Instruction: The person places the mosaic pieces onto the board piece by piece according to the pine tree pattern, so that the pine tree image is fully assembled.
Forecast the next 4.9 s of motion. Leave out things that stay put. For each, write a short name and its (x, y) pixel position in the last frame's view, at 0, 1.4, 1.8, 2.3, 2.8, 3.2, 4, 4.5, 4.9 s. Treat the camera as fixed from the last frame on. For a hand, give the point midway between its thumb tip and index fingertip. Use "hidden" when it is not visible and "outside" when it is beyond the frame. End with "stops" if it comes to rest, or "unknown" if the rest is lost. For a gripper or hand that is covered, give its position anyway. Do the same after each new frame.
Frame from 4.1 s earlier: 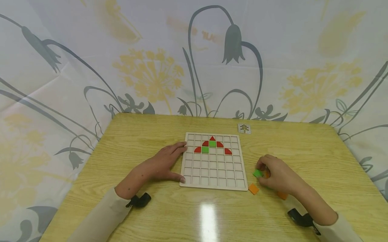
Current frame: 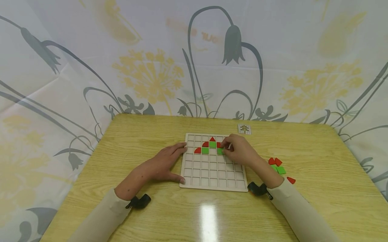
right hand: (224, 150) (239, 166) (244, 174) (248, 182) (249, 191) (251, 194) (256, 195) (255, 196) (251, 192)

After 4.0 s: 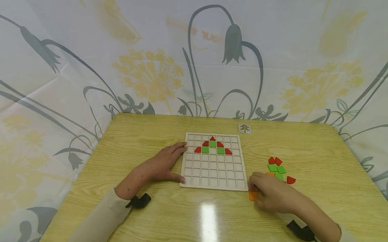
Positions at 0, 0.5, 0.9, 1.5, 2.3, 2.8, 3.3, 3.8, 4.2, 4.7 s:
orange square mosaic tile: (253, 196) (255, 196) (250, 190) (242, 179) (227, 166) (220, 158) (215, 150) stops
right hand: (256, 195) (256, 196) (251, 191) (243, 180) (228, 167) (221, 158) (216, 149) stops

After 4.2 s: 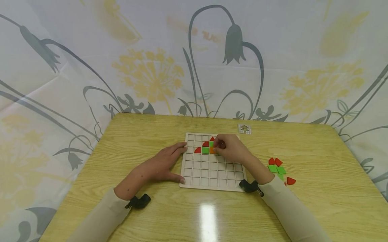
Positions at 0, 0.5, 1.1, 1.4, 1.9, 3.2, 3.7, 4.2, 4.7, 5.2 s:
right hand: (216, 149) (215, 149) (219, 152) (224, 156) (233, 162) (253, 165) (262, 159) (272, 155) (276, 157) (280, 160)

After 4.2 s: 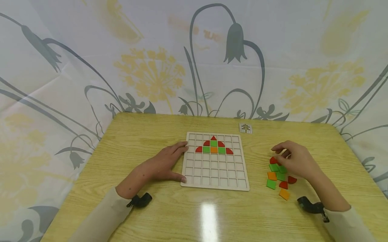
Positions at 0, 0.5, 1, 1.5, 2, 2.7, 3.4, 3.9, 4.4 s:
red quarter-circle mosaic tile: (279, 161) (279, 161) (280, 161) (282, 162) (284, 159) (267, 158) (243, 156) (230, 153) (223, 154)
right hand: (273, 154) (277, 156) (281, 159) (282, 162) (282, 159) (265, 160) (243, 157) (232, 154) (224, 154)

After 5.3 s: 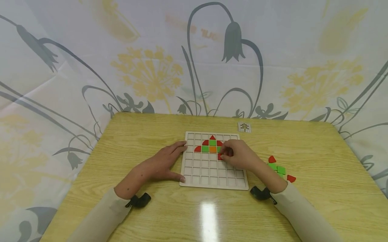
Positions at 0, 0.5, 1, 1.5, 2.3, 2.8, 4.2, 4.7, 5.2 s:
red quarter-circle mosaic tile: (272, 159) (272, 159) (272, 159) (272, 159) (270, 158) (272, 158) (248, 159) (239, 158) (229, 156)
right hand: (222, 155) (231, 156) (249, 153) (264, 150) (270, 159) (270, 159) (246, 160) (239, 159) (229, 157)

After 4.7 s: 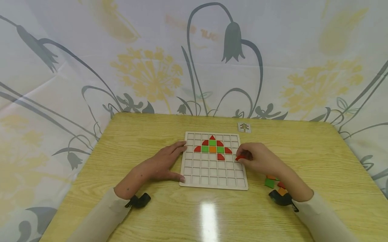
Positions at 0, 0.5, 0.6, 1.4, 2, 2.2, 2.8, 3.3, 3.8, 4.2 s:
red quarter-circle mosaic tile: (239, 158) (229, 156) (227, 156) (211, 153) (206, 156) stops
right hand: (239, 159) (229, 157) (227, 157) (213, 153) (206, 155) stops

